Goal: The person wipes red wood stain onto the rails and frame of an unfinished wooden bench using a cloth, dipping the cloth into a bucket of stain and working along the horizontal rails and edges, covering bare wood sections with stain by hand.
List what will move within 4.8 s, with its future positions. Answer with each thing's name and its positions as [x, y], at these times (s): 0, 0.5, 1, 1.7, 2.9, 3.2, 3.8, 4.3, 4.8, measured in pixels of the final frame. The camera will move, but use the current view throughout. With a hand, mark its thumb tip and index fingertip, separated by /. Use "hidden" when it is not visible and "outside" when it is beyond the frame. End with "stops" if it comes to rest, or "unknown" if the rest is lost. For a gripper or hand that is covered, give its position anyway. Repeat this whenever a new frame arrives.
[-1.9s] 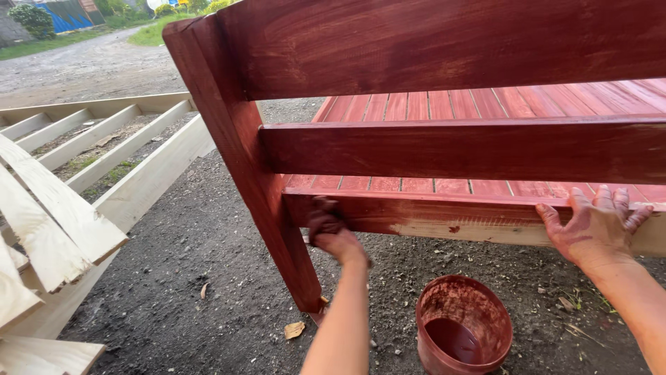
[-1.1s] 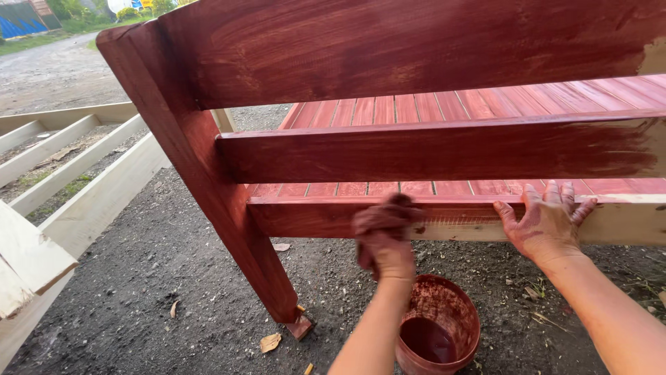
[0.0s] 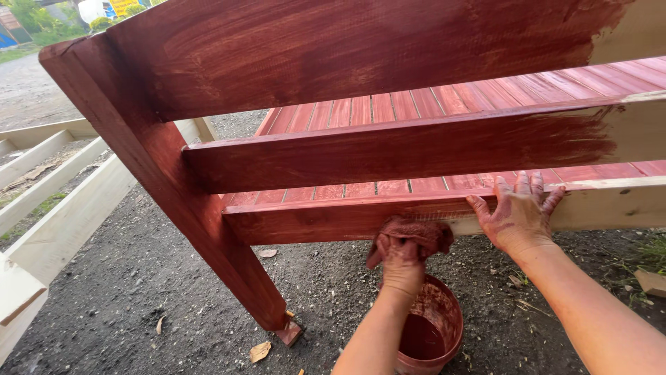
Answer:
red-stained cloth: [411, 235] [263, 235] [298, 224] [394, 221] [404, 213] [421, 204] [461, 210] [431, 238] [419, 253]
left hand: [419, 244]/[418, 223] [246, 234]/[263, 225] [274, 216]/[287, 207] [389, 211]/[395, 200] [415, 200]/[396, 199] [426, 184]/[421, 174] [472, 229]/[460, 193] [422, 233]/[405, 228] [406, 218]/[423, 220]
right hand: [468, 196]/[497, 174] [470, 198]/[498, 175] [473, 197]/[501, 175] [468, 196]/[497, 175] [463, 192]/[489, 165] [427, 200]/[427, 172] [464, 201]/[468, 181] [426, 210]/[434, 197] [410, 215]/[403, 205]

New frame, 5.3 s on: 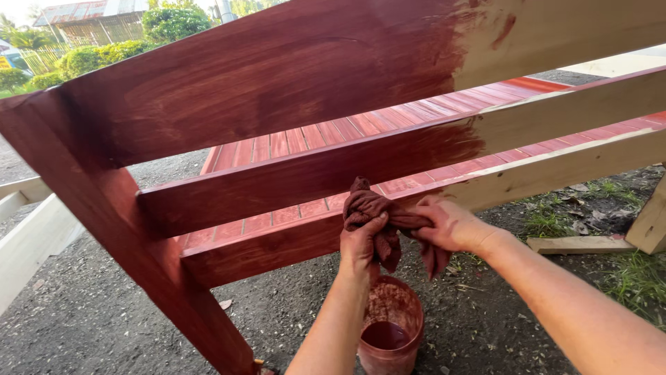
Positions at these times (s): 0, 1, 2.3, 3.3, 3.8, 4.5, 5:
red-stained cloth: [387, 219] [369, 247] [538, 197] [359, 275] [385, 260] [531, 214] [602, 193]
left hand: [385, 219]/[376, 200] [378, 257]/[375, 242] [528, 224]/[518, 223] [357, 295]/[356, 281] [386, 282]/[386, 267] [521, 234]/[516, 225] [589, 214]/[580, 203]
right hand: [420, 233]/[402, 207] [382, 208]/[367, 198] [555, 173]/[554, 156] [361, 212]/[347, 201] [383, 214]/[365, 200] [549, 172]/[539, 159] [640, 150]/[627, 135]

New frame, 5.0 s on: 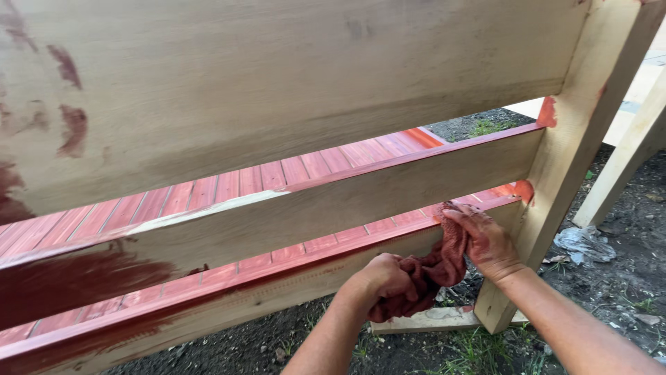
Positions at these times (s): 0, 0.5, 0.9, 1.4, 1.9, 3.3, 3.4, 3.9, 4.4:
red-stained cloth: [427, 273] [454, 271] [441, 271] [441, 282] [357, 304] [471, 274] [468, 276] [471, 282] [471, 275]
left hand: [414, 297]/[415, 278] [439, 300]/[435, 279] [431, 302]/[430, 280] [422, 310]/[417, 289] [365, 334]/[363, 328] [456, 305]/[454, 287] [455, 306]/[454, 290] [469, 290]/[469, 277] [464, 293]/[462, 274]
right hand: [464, 225]/[448, 208] [483, 210]/[472, 194] [472, 220]/[457, 201] [465, 212]/[454, 196] [349, 257]/[337, 243] [506, 228]/[517, 207] [500, 235]/[514, 214] [496, 185]/[509, 180] [501, 211]/[518, 192]

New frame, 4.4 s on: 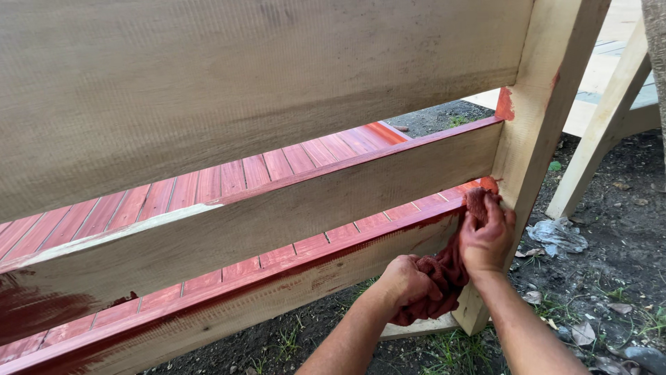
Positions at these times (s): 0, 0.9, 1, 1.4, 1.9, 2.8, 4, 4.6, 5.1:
red-stained cloth: [443, 277] [445, 275] [444, 276] [430, 305] [439, 290] [372, 310] [308, 330] [337, 327] [319, 321]
left hand: [438, 297]/[435, 276] [434, 298]/[433, 275] [435, 296]/[435, 276] [417, 318]/[416, 307] [429, 308]/[431, 290] [370, 328]/[368, 314] [298, 346]/[299, 325] [317, 350]/[317, 327] [314, 325]/[310, 303]
right hand: [469, 209]/[485, 188] [474, 208]/[489, 202] [473, 207]/[488, 202] [461, 250]/[473, 246] [469, 230]/[484, 213] [385, 262]/[391, 245] [327, 277]/[334, 264] [368, 266]/[374, 255] [339, 278]/[341, 265]

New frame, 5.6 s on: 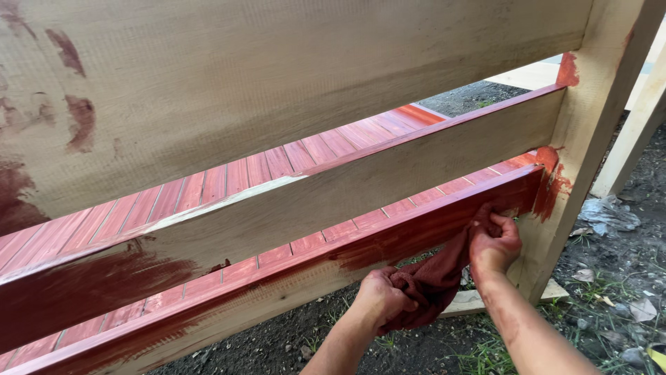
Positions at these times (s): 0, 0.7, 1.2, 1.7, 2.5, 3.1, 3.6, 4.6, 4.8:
red-stained cloth: [434, 279] [460, 263] [464, 265] [473, 271] [480, 248] [475, 270] [475, 270] [319, 321] [321, 323]
left hand: [415, 306]/[404, 278] [442, 291]/[430, 266] [448, 289]/[439, 265] [464, 293]/[451, 267] [474, 277]/[456, 247] [463, 289]/[448, 260] [457, 296]/[445, 272] [311, 317]/[306, 300] [311, 321]/[307, 302]
right hand: [476, 202]/[482, 200] [500, 195]/[510, 189] [499, 199]/[508, 181] [520, 202]/[526, 190] [534, 177]/[532, 173] [524, 193]/[526, 195] [509, 198]/[520, 193] [336, 277]/[350, 270] [335, 284]/[345, 274]

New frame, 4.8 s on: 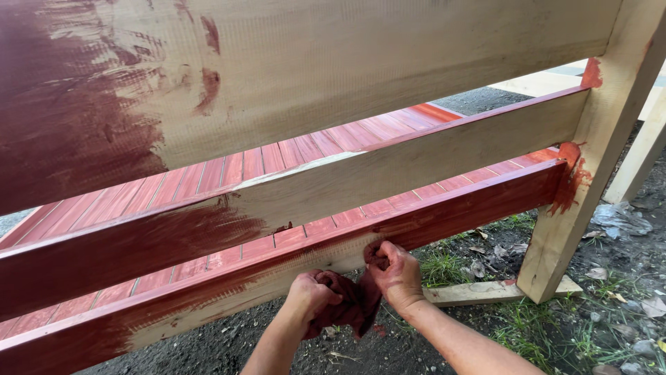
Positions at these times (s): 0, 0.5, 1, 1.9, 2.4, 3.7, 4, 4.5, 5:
red-stained cloth: [352, 300] [414, 286] [489, 263] [494, 258] [489, 242] [249, 336] [230, 345] [320, 313] [403, 284]
left hand: [341, 299]/[336, 283] [400, 293]/[395, 275] [474, 279]/[466, 263] [475, 283]/[467, 265] [473, 269]/[456, 249] [255, 332]/[248, 307] [243, 339]/[238, 313] [319, 304]/[311, 292] [385, 292]/[375, 279]
right hand: [367, 263]/[377, 254] [432, 247]/[436, 237] [512, 218]/[521, 209] [517, 209]/[527, 203] [525, 179]/[533, 172] [251, 286]/[242, 274] [218, 312]/[203, 302] [328, 271]/[320, 269] [430, 240]/[429, 230]

